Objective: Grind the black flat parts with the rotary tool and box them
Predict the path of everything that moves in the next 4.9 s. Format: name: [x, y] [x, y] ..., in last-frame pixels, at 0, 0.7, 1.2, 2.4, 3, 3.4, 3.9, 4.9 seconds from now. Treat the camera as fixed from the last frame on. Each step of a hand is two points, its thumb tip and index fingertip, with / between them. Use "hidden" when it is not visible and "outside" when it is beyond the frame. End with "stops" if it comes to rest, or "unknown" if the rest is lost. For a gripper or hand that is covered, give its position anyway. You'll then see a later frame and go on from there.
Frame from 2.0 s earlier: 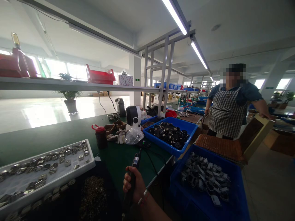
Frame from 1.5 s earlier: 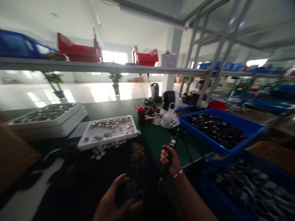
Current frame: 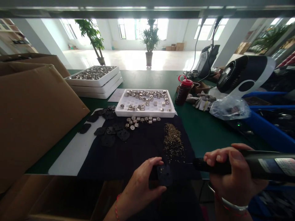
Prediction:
black corded rotary tool: [247, 165] [246, 167] [213, 161] [209, 161] [210, 162] [207, 162] [203, 163] [204, 169]
left hand: [158, 187]/[162, 160] [159, 187]/[162, 159] [164, 191]/[162, 163] [165, 190]/[161, 165] [166, 191]/[162, 167] [166, 190]/[161, 158] [166, 191]/[162, 159] [167, 191]/[163, 164]
right hand: [226, 148]/[234, 146] [228, 149]/[236, 146] [200, 146]/[203, 144] [201, 148]/[204, 144] [204, 148]/[207, 143] [200, 148]/[204, 144] [193, 150]/[197, 145] [196, 156]/[200, 150]

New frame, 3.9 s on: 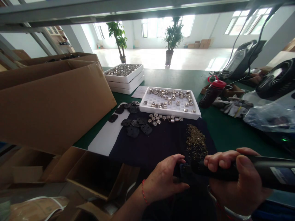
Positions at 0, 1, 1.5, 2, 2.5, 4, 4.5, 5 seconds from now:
black corded rotary tool: [247, 170] [249, 176] [245, 171] [241, 163] [224, 143] hidden hidden [268, 168]
black flat square part: [187, 173] [187, 173] [187, 173] [187, 173] [187, 173] [141, 172] hidden hidden
left hand: [187, 190]/[185, 158] [188, 190]/[186, 163] [187, 190]/[186, 162] [188, 190]/[186, 163] [188, 189]/[186, 162] [142, 188]/[139, 160] outside/[4, 103] [159, 125]/[162, 123]
right hand: [234, 154]/[238, 150] [238, 161]/[244, 156] [233, 158]/[238, 152] [215, 148]/[222, 146] [186, 143]/[196, 141] unknown

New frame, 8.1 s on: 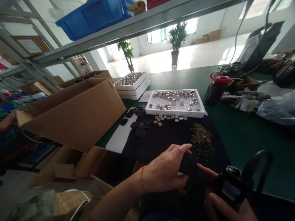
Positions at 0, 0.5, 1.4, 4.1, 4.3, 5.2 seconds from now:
black corded rotary tool: [233, 189] [229, 192] [216, 198] [221, 183] [272, 184] [276, 164]
black flat square part: [188, 165] [192, 172] [186, 181] [190, 170] stops
small silver metal cylinder: hidden [184, 178] [186, 164] hidden hidden hidden
left hand: [186, 176]/[195, 147] [193, 187]/[197, 152] [184, 194]/[184, 162] [186, 182]/[187, 152] [186, 181]/[187, 153] [184, 179]/[187, 153]
right hand: [207, 188]/[199, 166] [207, 185]/[201, 167] [196, 195]/[192, 177] [203, 176]/[202, 169] [238, 169]/[240, 165] [256, 146]/[266, 145]

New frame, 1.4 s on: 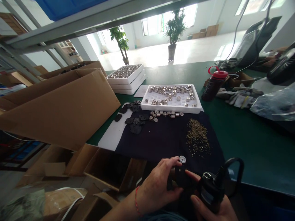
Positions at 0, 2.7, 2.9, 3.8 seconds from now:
black corded rotary tool: [210, 193] [216, 177] [266, 179] [274, 161]
black flat square part: [181, 177] [186, 166] stops
left hand: [179, 190]/[181, 159] [181, 177]/[183, 148] [181, 177]/[183, 149] [180, 175]/[183, 149]
right hand: [191, 191]/[187, 172] [199, 172]/[197, 164] [234, 165]/[235, 160] [254, 143]/[263, 141]

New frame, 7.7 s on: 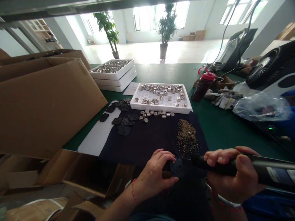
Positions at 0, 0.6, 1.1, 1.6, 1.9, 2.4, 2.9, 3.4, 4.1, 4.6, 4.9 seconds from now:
black corded rotary tool: [249, 169] [248, 172] [243, 171] [238, 171] [235, 170] [236, 171] [235, 171] [233, 167] [235, 168] [234, 169] [233, 169]
left hand: [175, 180]/[176, 163] [175, 179]/[175, 159] [177, 180]/[182, 161] [177, 180]/[179, 161] [177, 182]/[177, 159] [177, 182]/[176, 164] [178, 182]/[177, 163] [177, 182]/[177, 163] [176, 181]/[177, 164] [176, 181]/[179, 157] [177, 181]/[178, 161]
right hand: [235, 156]/[239, 149] [248, 162]/[252, 154] unknown

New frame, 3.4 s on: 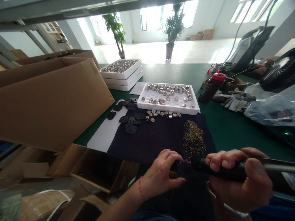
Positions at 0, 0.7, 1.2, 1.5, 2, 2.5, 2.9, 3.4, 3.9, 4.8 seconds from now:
black corded rotary tool: [248, 171] [250, 172] [248, 173] [248, 174] [251, 178] [247, 172] [243, 171] [242, 171] [246, 176] [240, 164]
left hand: [183, 183]/[184, 164] [182, 182]/[184, 165] [183, 182]/[187, 158] [183, 182]/[185, 162] [181, 182]/[184, 162] [182, 182]/[184, 161] [182, 182]/[183, 161] [184, 183]/[186, 165] [182, 182]/[184, 162] [183, 182]/[184, 162]
right hand: [244, 159]/[246, 151] [258, 163]/[258, 153] [250, 165]/[250, 156] [251, 166]/[249, 157] [257, 168]/[258, 159] [246, 162]/[245, 153] [234, 158]/[236, 152] [235, 160]/[237, 154] [245, 165]/[246, 158] [215, 149]/[222, 151]

